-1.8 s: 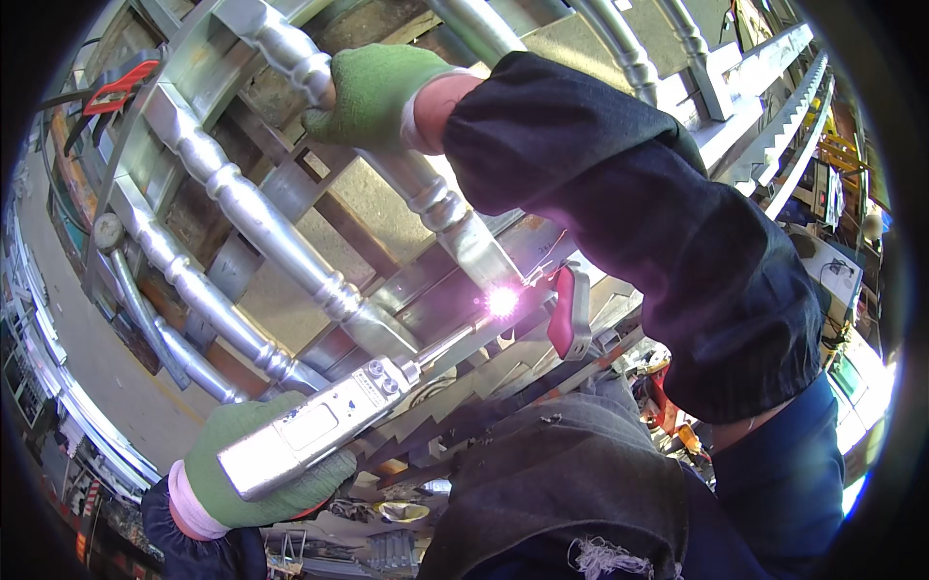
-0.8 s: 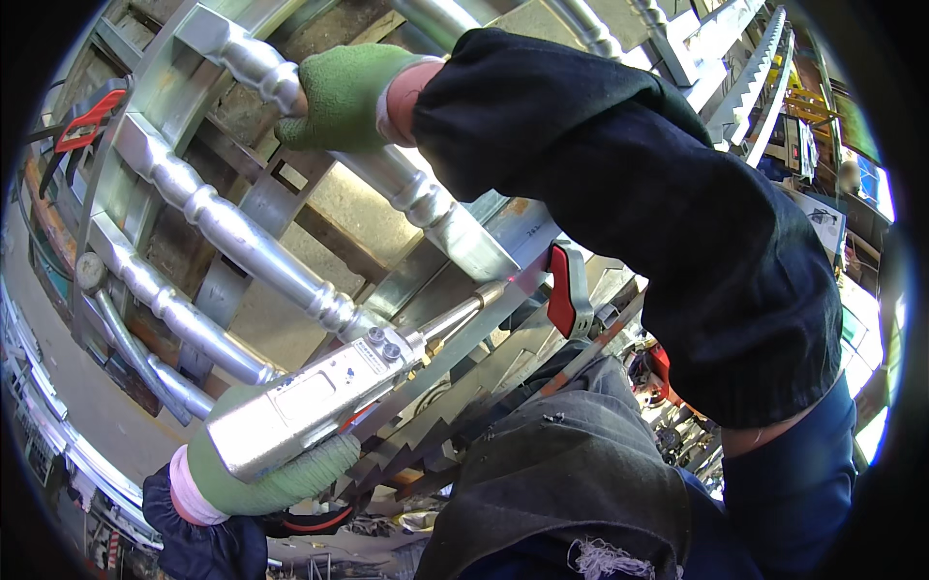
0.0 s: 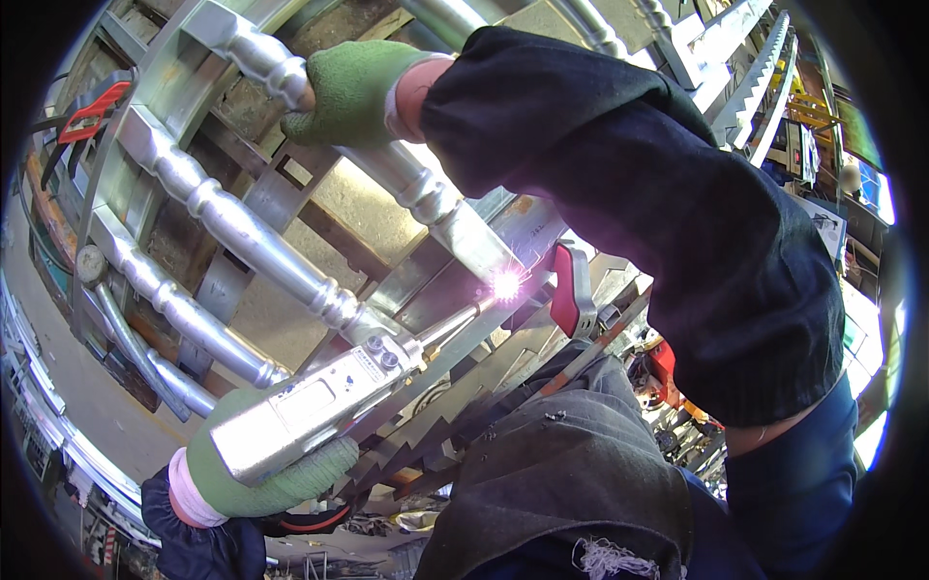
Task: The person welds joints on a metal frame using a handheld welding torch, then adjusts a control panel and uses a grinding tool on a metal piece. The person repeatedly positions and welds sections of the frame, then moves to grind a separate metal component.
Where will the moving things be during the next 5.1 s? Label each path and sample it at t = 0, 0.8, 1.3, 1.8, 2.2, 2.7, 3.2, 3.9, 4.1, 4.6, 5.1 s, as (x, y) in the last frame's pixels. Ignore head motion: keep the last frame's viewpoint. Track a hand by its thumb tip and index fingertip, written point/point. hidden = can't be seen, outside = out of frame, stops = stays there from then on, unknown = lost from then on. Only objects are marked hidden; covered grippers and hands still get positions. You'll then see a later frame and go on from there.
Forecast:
silver handheld laser welding torch: (334, 399) (326, 417) (335, 407) (335, 408) (329, 414) (317, 431) (335, 402) (333, 401) (332, 404) (323, 411) (275, 439)
left hand: (343, 460)/(348, 417) (342, 480)/(342, 419) (358, 466)/(356, 413) (357, 462)/(359, 405) (351, 471)/(353, 422) (338, 489)/(333, 421) (340, 475)/(354, 401) (339, 465)/(352, 397) (335, 466)/(350, 398) (330, 473)/(345, 406) (303, 502)/(285, 460)
right hand: (290, 132)/(326, 113) (286, 131)/(319, 112) (281, 135)/(312, 114) (283, 136)/(316, 116) (281, 137)/(315, 116) (273, 138)/(304, 117) (286, 134)/(315, 111) (287, 137)/(319, 115) (286, 136)/(319, 114) (283, 136)/(314, 118) (297, 124)/(325, 98)

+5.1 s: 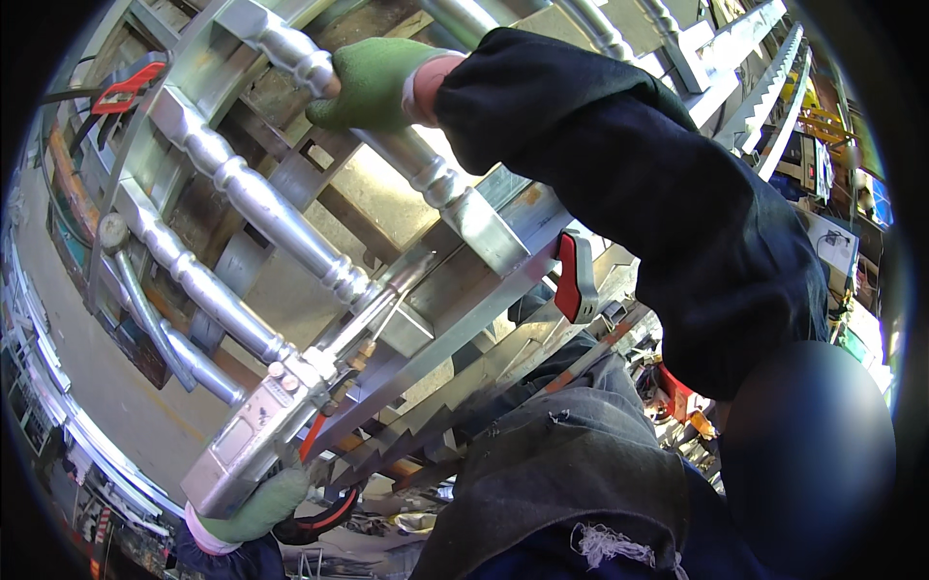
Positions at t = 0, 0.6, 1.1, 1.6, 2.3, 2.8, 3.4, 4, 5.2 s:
silver handheld laser welding torch: (276, 410) (245, 474) (307, 397) (328, 364) (328, 362) (325, 362) (322, 362) (322, 361) (289, 395)
left hand: (297, 474)/(284, 433) (237, 536)/(226, 481) (309, 474)/(310, 400) (332, 433)/(347, 371) (330, 425)/(343, 371) (325, 425)/(339, 374) (326, 426)/(338, 370) (324, 427)/(337, 373) (299, 468)/(300, 415)
right hand: (314, 118)/(341, 96) (305, 124)/(343, 89) (449, 367)/(434, 370) (445, 327)/(412, 335) (438, 321)/(408, 342) (441, 326)/(411, 333) (433, 324)/(407, 343) (425, 343)/(409, 345) (411, 398)/(394, 379)

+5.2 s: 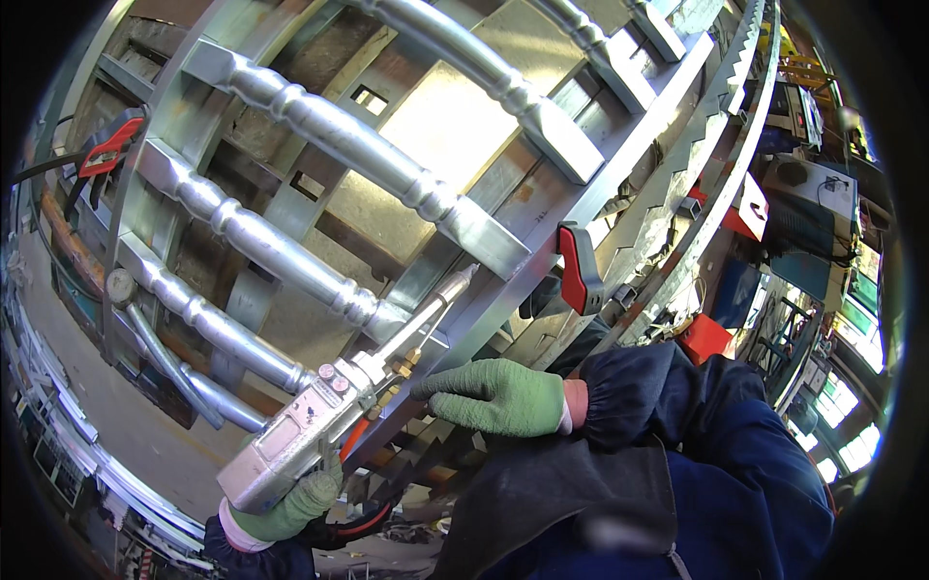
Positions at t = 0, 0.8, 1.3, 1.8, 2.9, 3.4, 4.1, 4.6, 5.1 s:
silver handheld laser welding torch: (316, 416) (353, 384) (348, 390) (346, 394) outside hidden (123, 177) (128, 168) (129, 171)
left hand: (333, 486)/(329, 435) (360, 438)/(360, 401) (368, 447)/(366, 393) (361, 452)/(362, 400) outside unknown
right hand: (437, 407)/(418, 389) (454, 341)/(433, 356) (449, 344)/(429, 362) (443, 352)/(426, 367) (234, 111)/(248, 41) (221, 107)/(227, 58) (241, 98)/(252, 49) stops

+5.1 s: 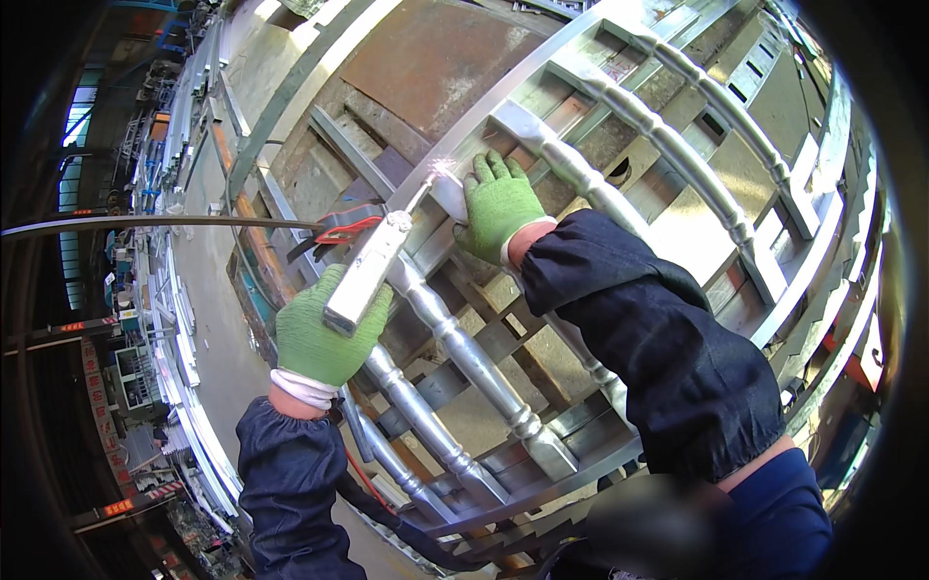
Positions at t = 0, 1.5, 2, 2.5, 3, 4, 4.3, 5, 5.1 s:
silver handheld laser welding torch: (373, 265) (365, 269) (361, 272) (359, 276) (335, 309) (295, 497) (316, 544) (393, 568) (391, 575)
left hand: (378, 299)/(365, 278) (375, 305)/(355, 282) (371, 307)/(351, 287) (371, 307)/(347, 294) (352, 347)/(329, 317) (331, 523)/(305, 499) (349, 559)/(332, 544) (415, 579)/(389, 570) outside/(387, 576)
right hand: (463, 223)/(473, 177) (465, 224)/(475, 176) (464, 225)/(475, 177) (464, 224)/(475, 176) (466, 221)/(477, 174) (503, 240)/(507, 197) (497, 246)/(516, 206) (510, 234)/(518, 189) (517, 231)/(523, 188)

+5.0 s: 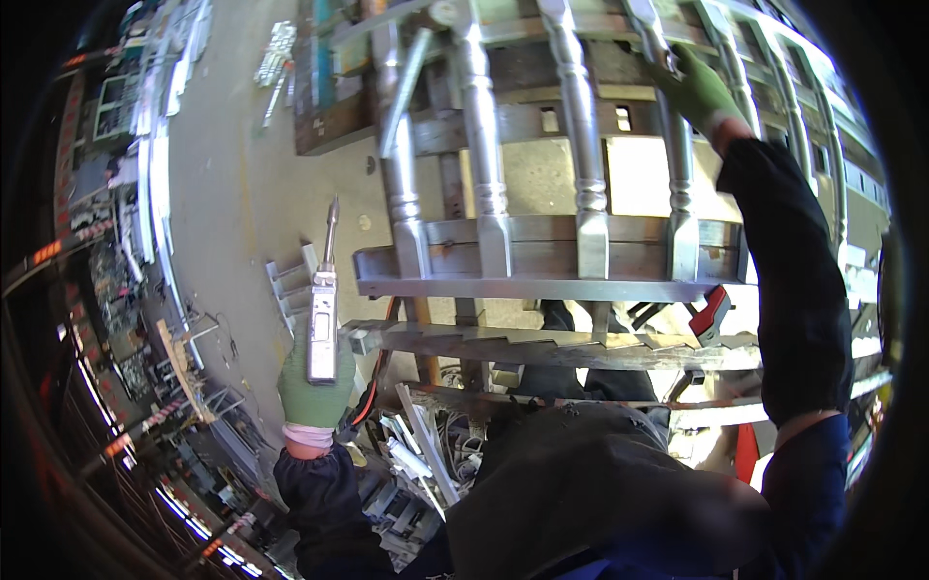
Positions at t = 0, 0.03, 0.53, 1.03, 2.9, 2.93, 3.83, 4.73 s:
silver handheld laser welding torch: (324, 319) (315, 328) (300, 240) (338, 225) hidden hidden hidden hidden
left hand: (343, 344)/(317, 320) (334, 352)/(309, 329) (318, 254)/(315, 257) (351, 228)/(353, 228) (670, 421)/(683, 420) (671, 423)/(681, 421) (619, 457)/(626, 448) (635, 460)/(629, 455)
right hand: (652, 66)/(671, 51) (662, 68)/(678, 53) (847, 329)/(850, 298) (718, 494)/(713, 488) (521, 429)/(519, 421) (521, 424)/(518, 416) (509, 392)/(509, 383) (526, 376)/(527, 364)

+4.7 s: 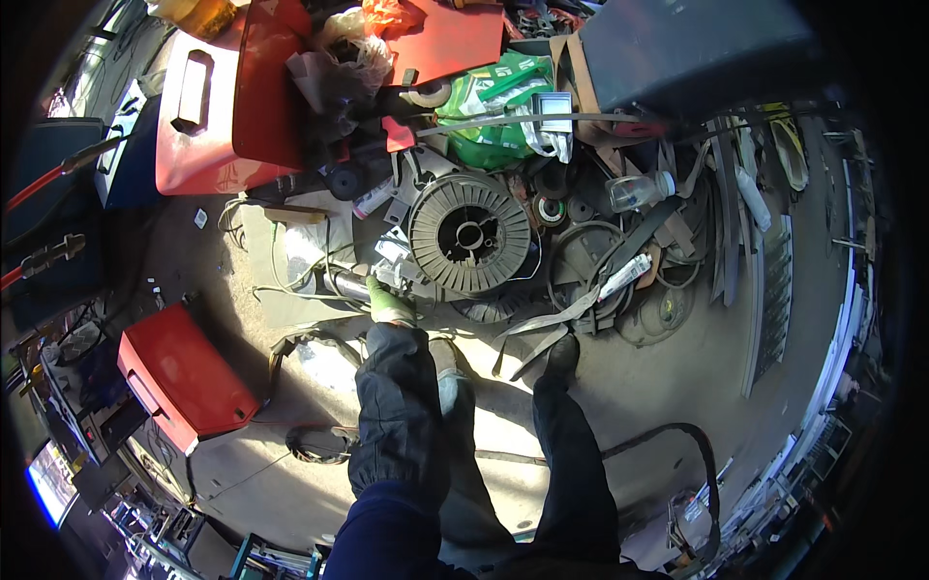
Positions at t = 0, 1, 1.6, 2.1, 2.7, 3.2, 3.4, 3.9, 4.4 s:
corded angle grinder: (372, 293) (448, 355) (478, 330) (695, 243) hidden hidden hidden hidden hidden
left hand: (357, 274)/(375, 279) (425, 398)/(442, 403) (291, 326)/(311, 323) (329, 391)/(300, 351) (270, 406)/(278, 399) outside outside unknown
right hand: (620, 537)/(617, 539) (418, 343)/(435, 344) (463, 362)/(500, 302) (672, 241)/(683, 171) unknown

